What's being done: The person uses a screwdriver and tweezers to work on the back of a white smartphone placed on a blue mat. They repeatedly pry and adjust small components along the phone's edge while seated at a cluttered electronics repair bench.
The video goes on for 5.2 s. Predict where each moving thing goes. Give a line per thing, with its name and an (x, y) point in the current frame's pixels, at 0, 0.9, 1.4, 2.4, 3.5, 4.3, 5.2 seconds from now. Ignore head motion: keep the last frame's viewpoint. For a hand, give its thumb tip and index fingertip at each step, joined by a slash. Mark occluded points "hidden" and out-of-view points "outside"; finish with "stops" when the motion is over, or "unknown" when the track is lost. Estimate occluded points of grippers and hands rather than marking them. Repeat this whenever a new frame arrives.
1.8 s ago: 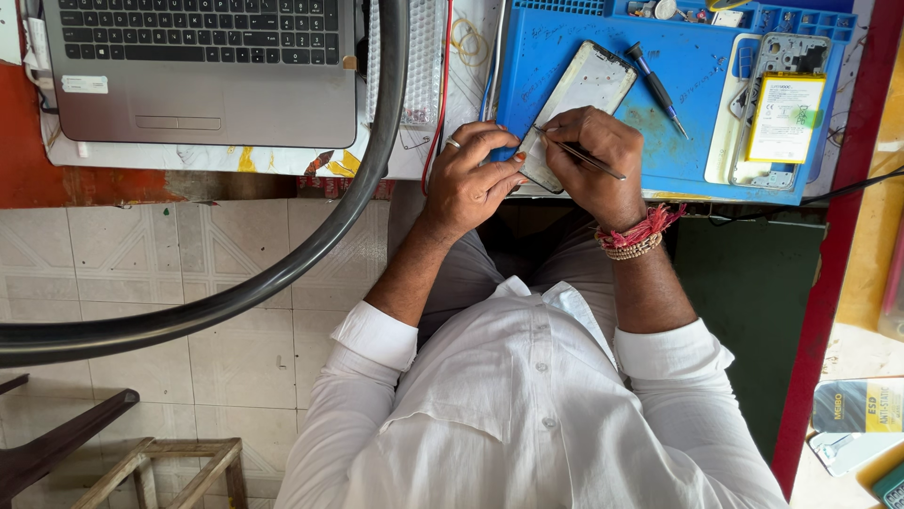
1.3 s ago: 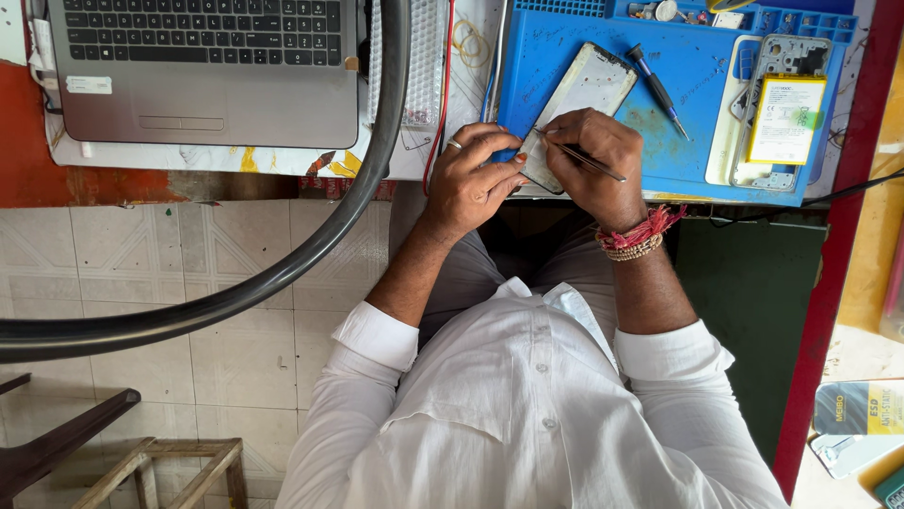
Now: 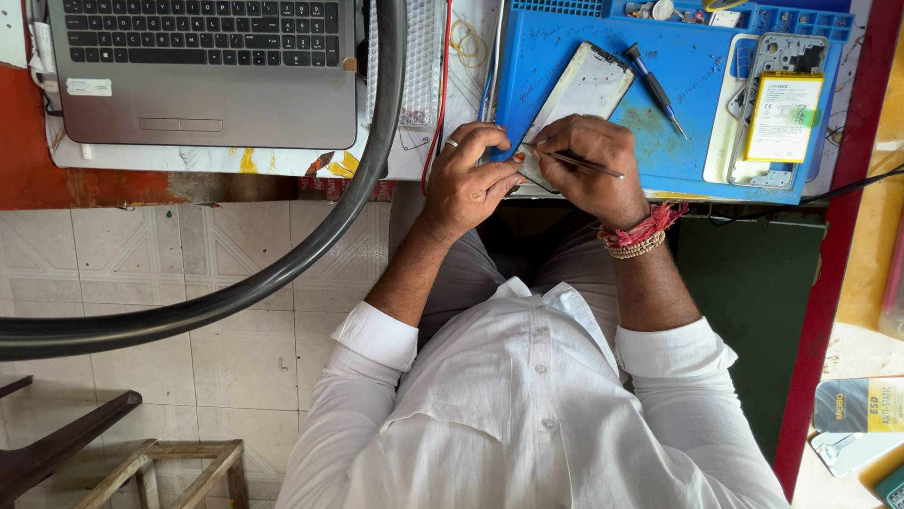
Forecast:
metal tweezers: (576, 161) (565, 201) (618, 144) (590, 142) (593, 137) (594, 131) (609, 102)
right hand: (543, 152)/(549, 148) (546, 166)/(532, 150) (584, 115)/(576, 85) (555, 138)/(554, 131) (559, 136)/(558, 128) (559, 129)/(560, 122) (580, 92)/(585, 85)

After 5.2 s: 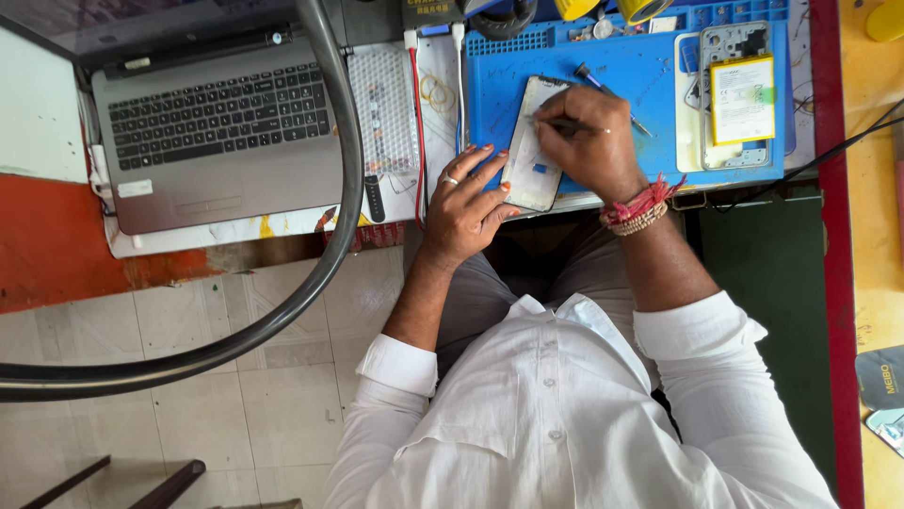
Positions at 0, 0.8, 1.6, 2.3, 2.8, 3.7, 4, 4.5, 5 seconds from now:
metal tweezers: (568, 124) (568, 95) (566, 99) (568, 104) (566, 108) (550, 134) (567, 114) (566, 96) (565, 97)
right hand: (539, 121)/(543, 114) (539, 90)/(544, 83) (538, 93)/(542, 88) (537, 97)/(540, 90) (540, 105)/(539, 97) (527, 127)/(528, 121) (535, 105)/(538, 98) (537, 90)/(539, 86) (536, 93)/(538, 88)

